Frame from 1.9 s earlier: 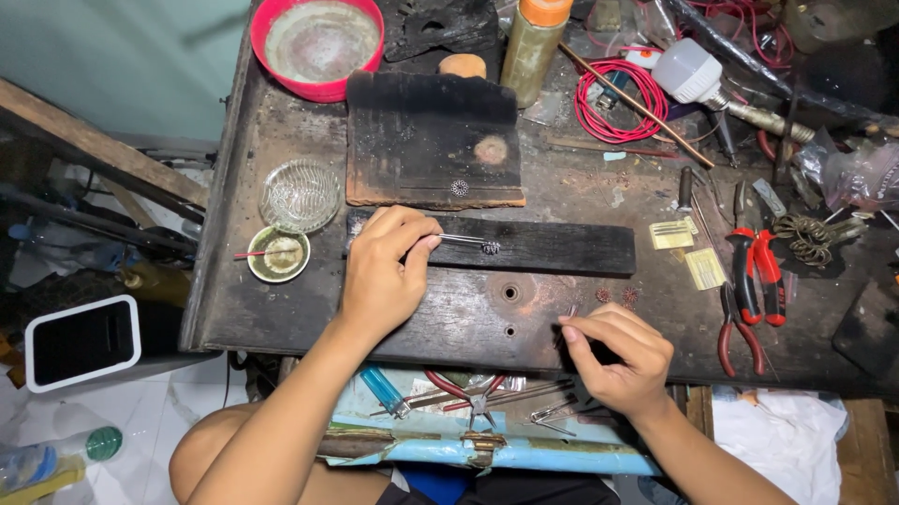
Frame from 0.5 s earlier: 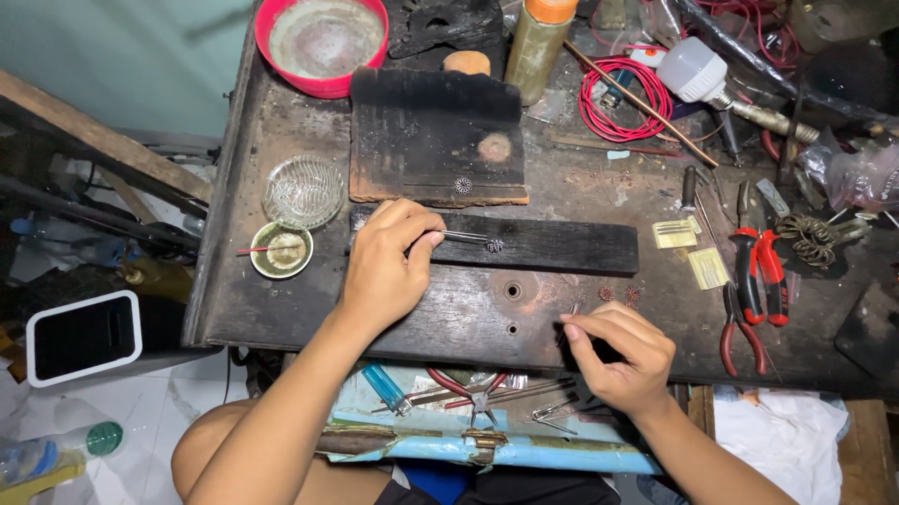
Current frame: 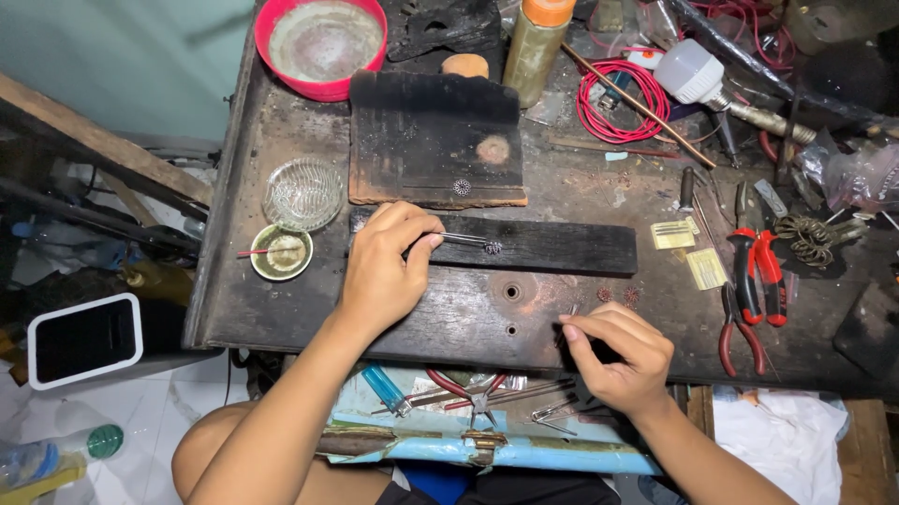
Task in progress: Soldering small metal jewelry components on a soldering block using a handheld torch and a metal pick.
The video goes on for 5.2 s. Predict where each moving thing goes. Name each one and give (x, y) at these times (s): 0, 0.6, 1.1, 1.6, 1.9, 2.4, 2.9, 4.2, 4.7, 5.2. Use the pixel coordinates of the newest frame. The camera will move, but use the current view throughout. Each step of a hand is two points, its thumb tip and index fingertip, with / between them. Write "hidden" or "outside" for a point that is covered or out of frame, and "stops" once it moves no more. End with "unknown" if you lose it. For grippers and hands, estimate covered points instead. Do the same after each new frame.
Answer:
metal tweezers: (454, 238) (453, 237) (453, 238) (451, 238) (451, 237) (451, 238) (453, 238) (390, 283) (394, 328) (405, 325)
left hand: (434, 234)/(442, 234) (433, 234)/(442, 233) (433, 235)/(442, 233) (430, 234)/(441, 235) (431, 234)/(442, 234) (431, 237)/(440, 233) (432, 235)/(443, 236) (412, 282)/(407, 278) (411, 325)/(405, 320) (418, 323)/(416, 320)

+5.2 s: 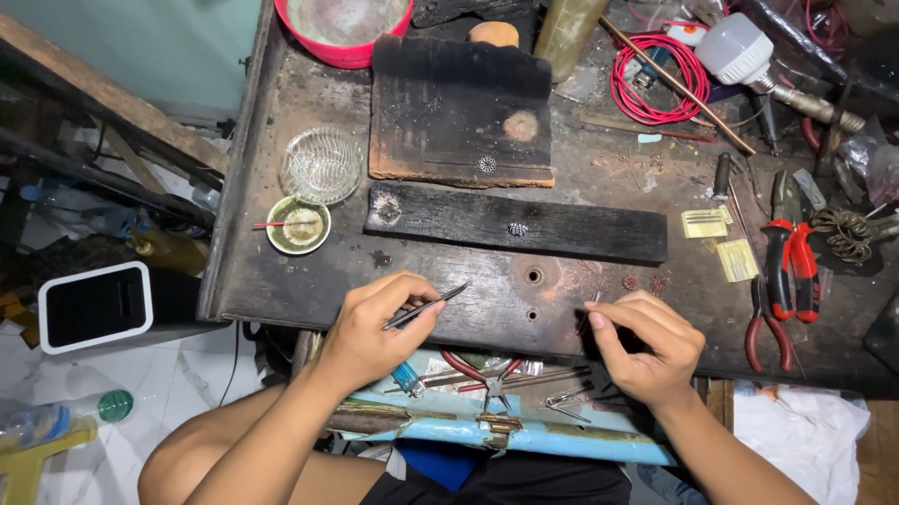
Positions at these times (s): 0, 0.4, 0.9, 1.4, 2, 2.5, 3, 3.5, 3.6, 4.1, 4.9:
metal tweezers: (426, 306) (425, 305) (432, 255) (460, 232) (466, 234) stops
left hand: (438, 304)/(437, 301) (439, 303)/(437, 300) (464, 253)/(458, 258) (485, 229)/(477, 233) (493, 233)/(484, 233) stops
right hand: (594, 306)/(583, 311) (594, 306)/(584, 310) (548, 337)/(547, 316) (470, 334)/(495, 262) (460, 342)/(490, 253) stops

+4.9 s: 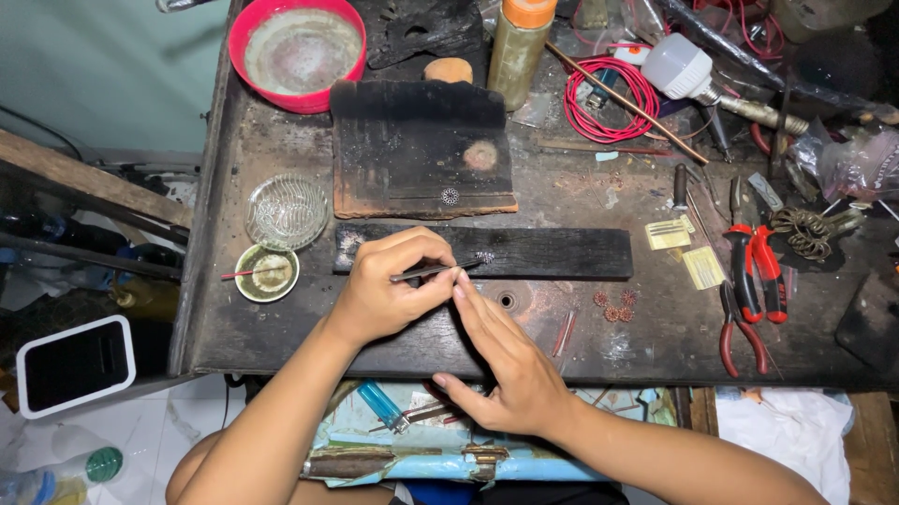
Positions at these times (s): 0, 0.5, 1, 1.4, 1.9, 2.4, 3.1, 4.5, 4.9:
metal tweezers: (431, 271) (431, 271) (430, 271) (430, 271) (429, 271) (428, 271) (427, 272) (427, 273) (445, 345)
left hand: (458, 267)/(448, 268) (458, 267)/(448, 268) (458, 267)/(448, 268) (458, 267)/(448, 268) (458, 267)/(448, 268) (458, 266)/(448, 267) (458, 267)/(448, 268) (457, 267)/(448, 268) (460, 322)/(456, 319)
right hand: (434, 376)/(454, 289) (434, 376)/(455, 288) (434, 376)/(454, 289) (435, 376)/(455, 289) (434, 375)/(454, 289) (434, 375)/(454, 289) (434, 375)/(454, 289) (434, 375)/(454, 289) (463, 367)/(466, 327)

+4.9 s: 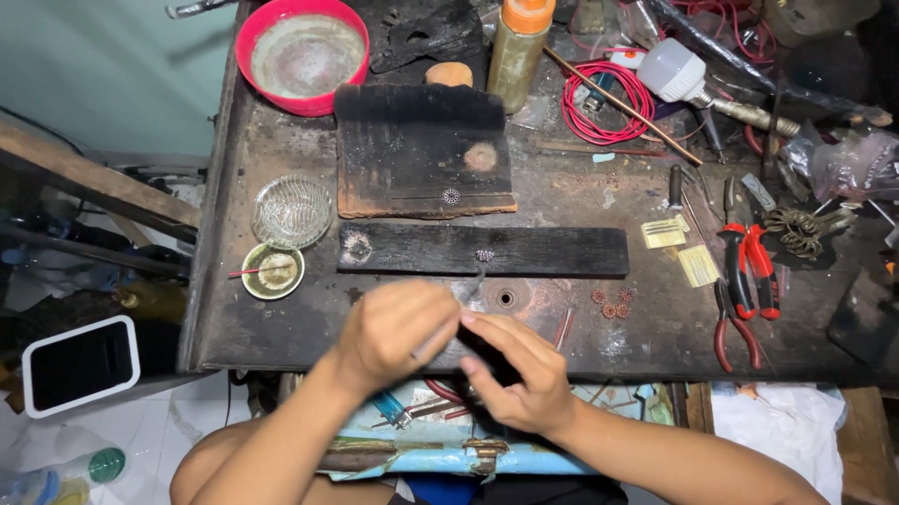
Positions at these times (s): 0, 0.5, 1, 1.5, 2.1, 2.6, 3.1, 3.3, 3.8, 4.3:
metal tweezers: (449, 323) (498, 434) (529, 419) (539, 476) stops
handheld soldering torch: hidden hidden hidden hidden (367, 407) (536, 383) (539, 409) (531, 411) (515, 409) (481, 404)
blue lighter: (389, 407) (389, 407) (389, 407) (389, 407) (393, 406) (397, 405) (446, 355) (476, 370) (502, 351) (456, 367)
left hand: (461, 315)/(458, 312) (489, 385)/(496, 356) outside (146, 265)/(144, 252) (349, 454)/(372, 441) (385, 414)/(386, 405) (469, 368)/(457, 364) (470, 333)/(496, 388) (504, 315)/(520, 356) (466, 378)/(447, 395)
right hand: (464, 360)/(466, 321) (502, 367)/(500, 341) (520, 345)/(520, 332) (530, 355)/(542, 342) (400, 475)/(394, 416) (506, 481)/(529, 417) outside/(548, 441) outside/(539, 448) outside/(525, 443) (459, 491)/(497, 412)

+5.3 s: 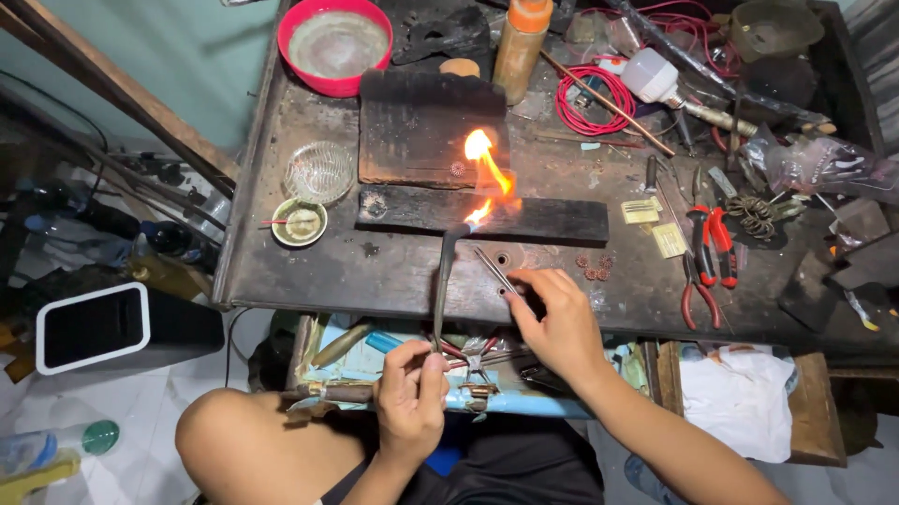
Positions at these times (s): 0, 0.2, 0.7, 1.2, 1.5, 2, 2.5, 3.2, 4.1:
metal tweezers: (499, 275) (511, 275) (523, 230) (519, 233) (511, 236) stops
right hand: (511, 294)/(510, 277) (525, 290)/(521, 278) (539, 260)/(544, 254) (537, 265)/(542, 261) (530, 268)/(534, 268) stops

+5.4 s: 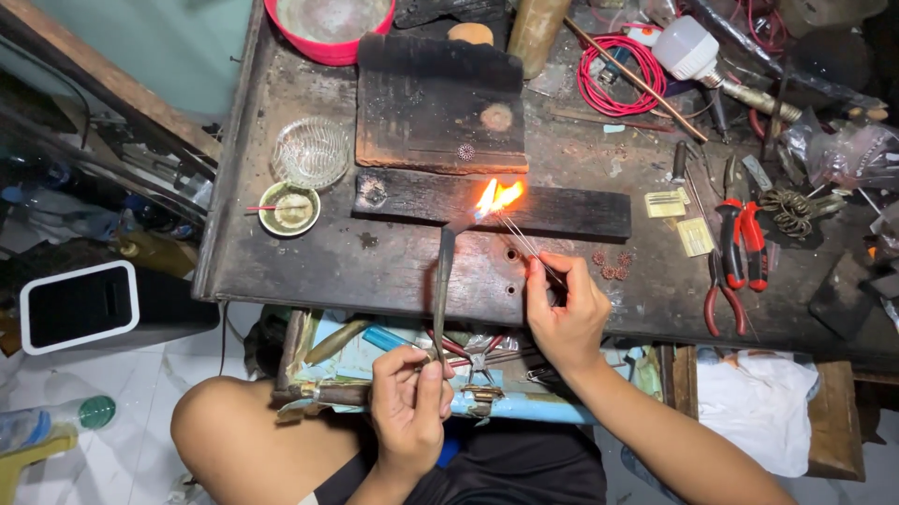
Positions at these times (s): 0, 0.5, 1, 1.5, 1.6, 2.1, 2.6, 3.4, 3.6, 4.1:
metal tweezers: (528, 247) (526, 245) (524, 245) (528, 247) (529, 246) (527, 248) (528, 250) (520, 257) (516, 258) (510, 262)
handheld soldering torch: (438, 320) (443, 317) (444, 317) (447, 317) (441, 317) (449, 315) (449, 314) (117, 171) (215, 107) hidden
left hand: (432, 369)/(425, 357) (435, 362)/(432, 350) (437, 361)/(433, 350) (437, 361)/(434, 348) (434, 364)/(430, 352) (440, 357)/(438, 346) (441, 352)/(439, 341) (117, 166)/(86, 144) (171, 157)/(159, 146) (138, 233)/(120, 221)
right hand: (538, 265)/(545, 263) (537, 265)/(544, 262) (536, 263)/(541, 261) (537, 264)/(543, 261) (540, 263)/(545, 261) (537, 265)/(544, 262) (539, 266)/(545, 264) (527, 273)/(535, 275) (524, 275)/(530, 281) (518, 280)/(528, 302)

